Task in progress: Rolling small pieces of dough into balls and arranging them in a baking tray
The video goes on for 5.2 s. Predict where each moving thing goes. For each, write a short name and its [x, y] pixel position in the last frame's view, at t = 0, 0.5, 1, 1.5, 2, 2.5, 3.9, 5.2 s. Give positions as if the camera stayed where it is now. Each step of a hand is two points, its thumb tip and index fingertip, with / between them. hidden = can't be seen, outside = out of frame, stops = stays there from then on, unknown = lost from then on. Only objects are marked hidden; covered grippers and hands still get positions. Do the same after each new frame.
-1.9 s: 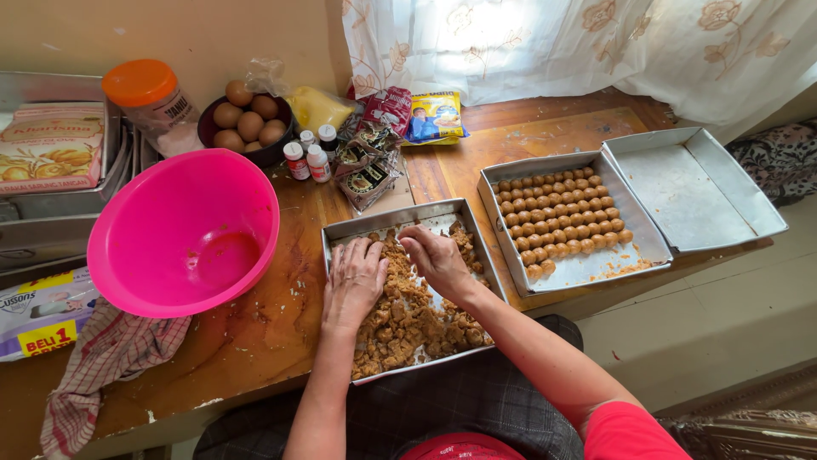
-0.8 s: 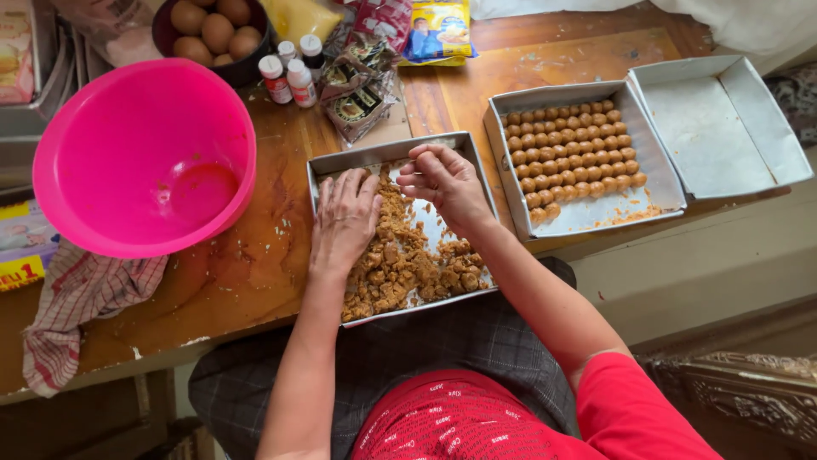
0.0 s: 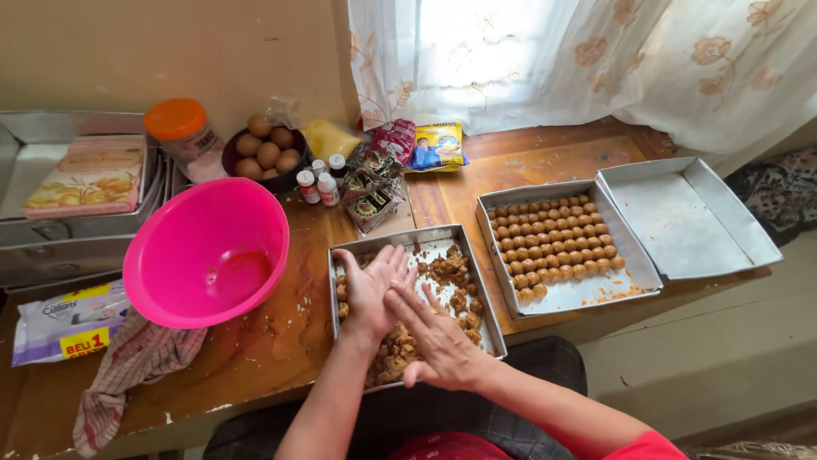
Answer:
small brown dough ball: hidden hidden hidden hidden [480, 271] [551, 282] [552, 289] [552, 289]
left hand: [338, 253]/[398, 247] [367, 257]/[419, 246] [343, 252]/[402, 245] [391, 245]/[445, 248] [380, 238]/[415, 226] [380, 280]/[371, 257] [385, 301]/[378, 280] [385, 304]/[378, 286]
right hand: [406, 378]/[390, 289] [406, 356]/[401, 265] [408, 379]/[399, 291] [419, 343]/[411, 265] [475, 286]/[477, 260] [557, 286]/[562, 277] [444, 268]/[447, 271] [435, 297]/[430, 288]

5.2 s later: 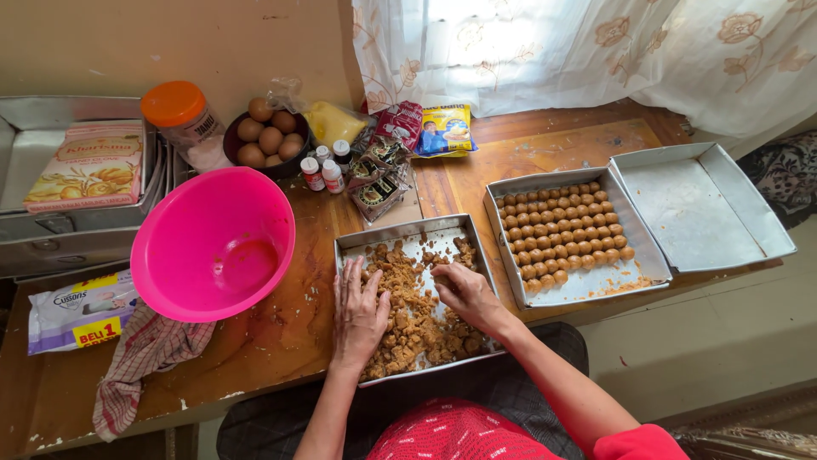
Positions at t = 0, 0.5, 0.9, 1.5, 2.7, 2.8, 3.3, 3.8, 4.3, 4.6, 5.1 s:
right hand: [438, 284]/[433, 275] [445, 282]/[432, 275] [438, 280]/[433, 273] [449, 267]/[446, 283] [451, 272]/[451, 283] [452, 274]/[458, 295] [438, 276]/[438, 267] [448, 272]/[449, 282] [447, 282]/[436, 280] [454, 274]/[452, 297] [438, 280]/[437, 281]

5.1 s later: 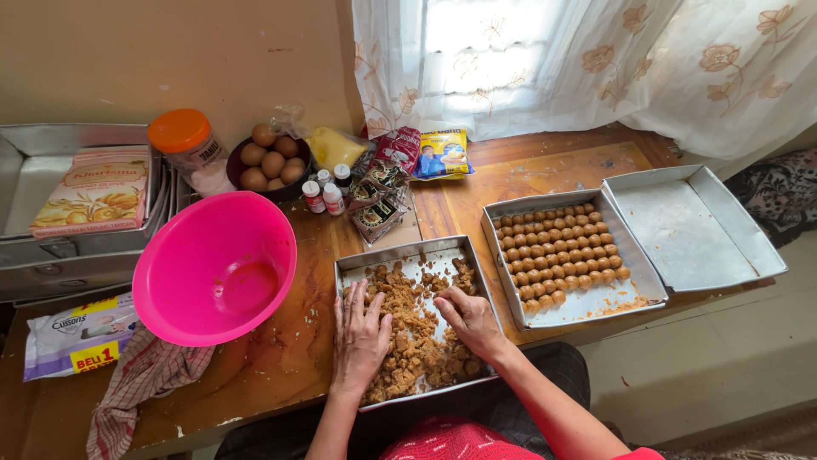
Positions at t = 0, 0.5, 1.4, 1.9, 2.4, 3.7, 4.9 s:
right hand: [438, 302]/[438, 303] [446, 298]/[452, 314] [448, 290]/[441, 290] [450, 293]/[448, 305] [451, 290]/[444, 290] stops

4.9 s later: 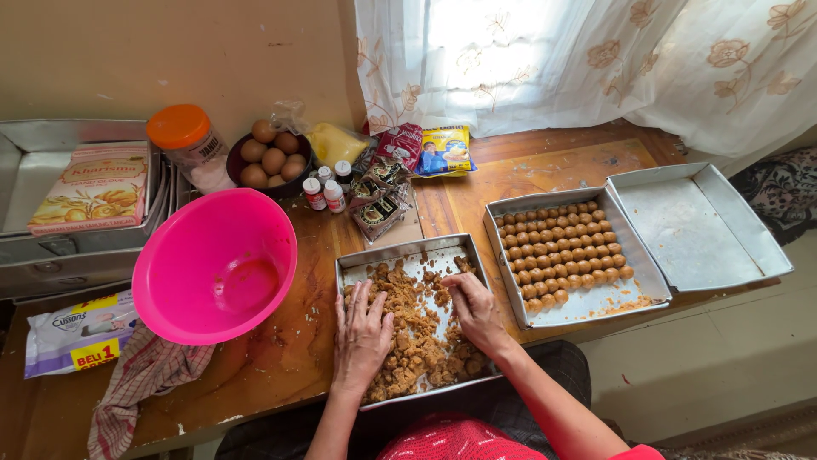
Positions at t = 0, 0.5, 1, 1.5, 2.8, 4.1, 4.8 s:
right hand: [449, 289]/[442, 285] [451, 288]/[448, 278] [452, 291]/[442, 288] [455, 293]/[444, 289] [438, 303]/[441, 282] [446, 295]/[437, 284] [450, 285]/[458, 270]

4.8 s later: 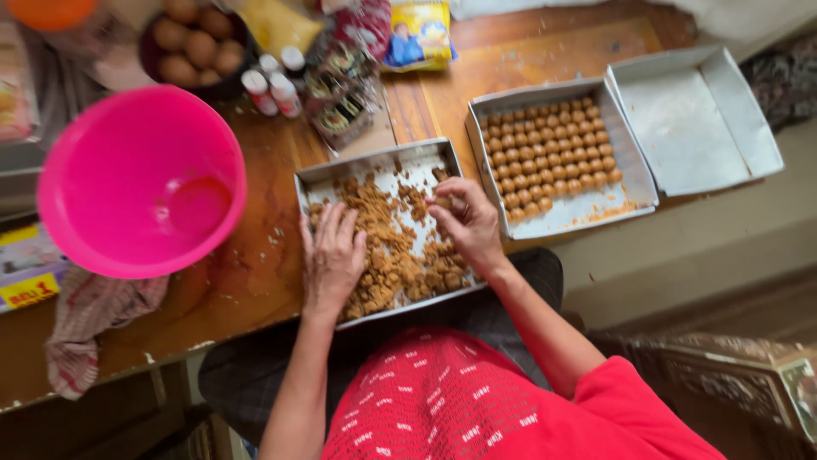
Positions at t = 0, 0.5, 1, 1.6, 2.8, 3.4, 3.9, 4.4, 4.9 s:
small brown dough ball: [443, 202] [585, 193] [558, 206] stops
right hand: [428, 209]/[438, 191] [575, 202]/[582, 181] [569, 207]/[564, 204] [445, 224]/[434, 214] [392, 217]/[392, 217] [391, 230]/[391, 219] [396, 225]/[393, 218] [403, 193]/[393, 182] [406, 190]/[409, 212]

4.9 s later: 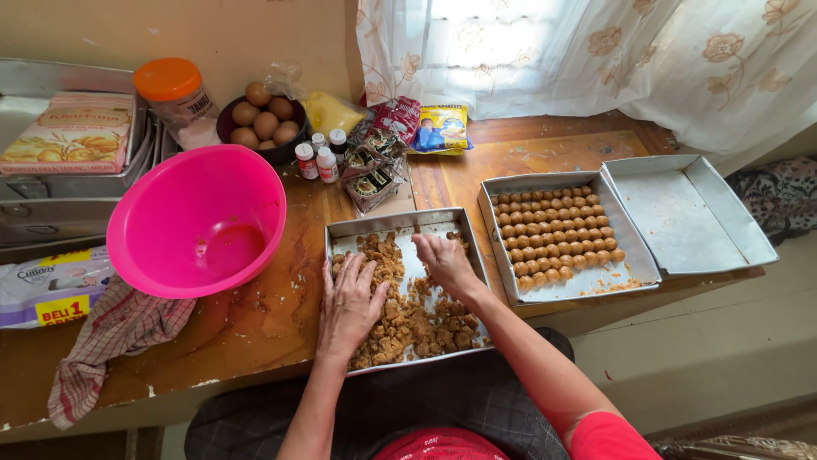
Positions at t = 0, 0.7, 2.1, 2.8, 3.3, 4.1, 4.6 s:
right hand: [417, 238]/[418, 260] [424, 233]/[425, 257] [420, 234]/[419, 250] [425, 232]/[419, 233] [421, 237]/[421, 224] [419, 244]/[411, 239] [414, 249]/[408, 232]

